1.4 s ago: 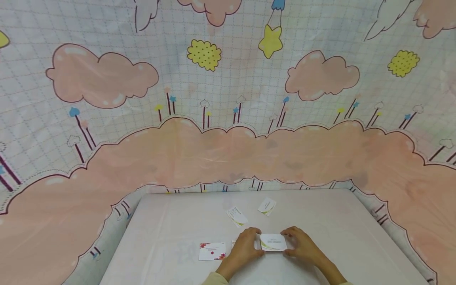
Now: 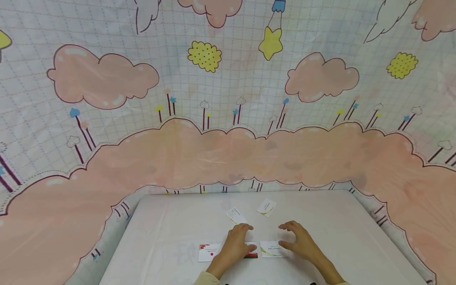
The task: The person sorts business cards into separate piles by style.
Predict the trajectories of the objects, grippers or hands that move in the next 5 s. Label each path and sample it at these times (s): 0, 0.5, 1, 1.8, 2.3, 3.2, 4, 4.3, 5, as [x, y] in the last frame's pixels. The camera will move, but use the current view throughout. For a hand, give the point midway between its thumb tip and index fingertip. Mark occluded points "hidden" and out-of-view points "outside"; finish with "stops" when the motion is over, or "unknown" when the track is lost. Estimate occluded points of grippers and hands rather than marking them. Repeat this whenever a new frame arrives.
left hand: [250, 238] [232, 217] [222, 212] [221, 211] [221, 215] [222, 219] [222, 220] [223, 219] [228, 220]
right hand: [273, 235] [260, 219] [245, 214] [237, 219] [237, 223] [237, 224] [236, 224] [237, 224] [241, 227]

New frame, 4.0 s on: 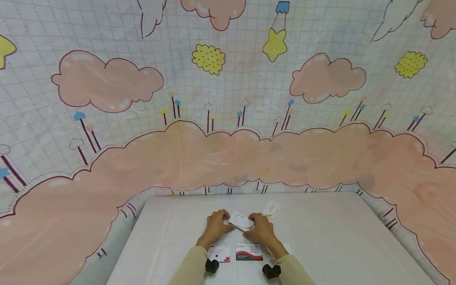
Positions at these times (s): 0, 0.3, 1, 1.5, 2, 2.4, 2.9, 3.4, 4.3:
white business card with yellow corner and text lines: [242, 221] [242, 221] [244, 225] [250, 230] [260, 234] [269, 236] [276, 242] [281, 246] [280, 251]
left hand: [227, 222] [228, 221] [233, 222] [238, 228] [246, 233] [254, 236] [262, 243] [266, 247] [266, 253]
right hand: [241, 226] [242, 226] [246, 229] [253, 234] [263, 237] [271, 239] [279, 244] [284, 247] [284, 253]

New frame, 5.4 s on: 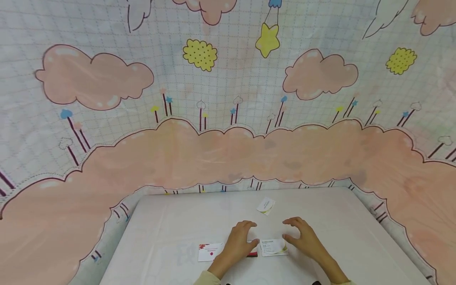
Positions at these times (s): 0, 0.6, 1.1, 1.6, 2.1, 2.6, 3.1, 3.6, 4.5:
white business card with yellow swoosh: [266, 206] [266, 206] [266, 206] [266, 206] [265, 207] [262, 208] [260, 205] [255, 205] [255, 208]
left hand: [252, 233] [249, 218] [251, 216] [251, 215] [253, 214] [252, 214] [250, 210] [244, 209] [241, 211]
right hand: [278, 229] [274, 210] [272, 205] [272, 202] [271, 203] [269, 206] [267, 205] [261, 208] [261, 211]

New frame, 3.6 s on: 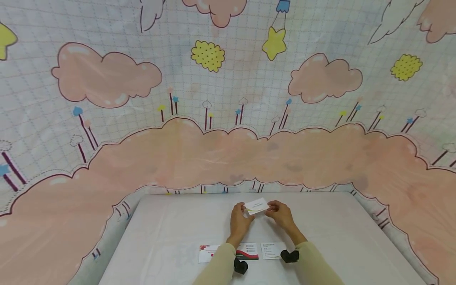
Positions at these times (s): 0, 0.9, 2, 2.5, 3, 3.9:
white business card with yellow swoosh: [256, 206] [257, 209] [256, 221] [264, 232] [273, 241] [274, 248]
left hand: [245, 210] [242, 212] [240, 222] [247, 233] [256, 242] [258, 250]
right hand: [262, 209] [262, 212] [260, 222] [267, 232] [276, 241] [278, 248]

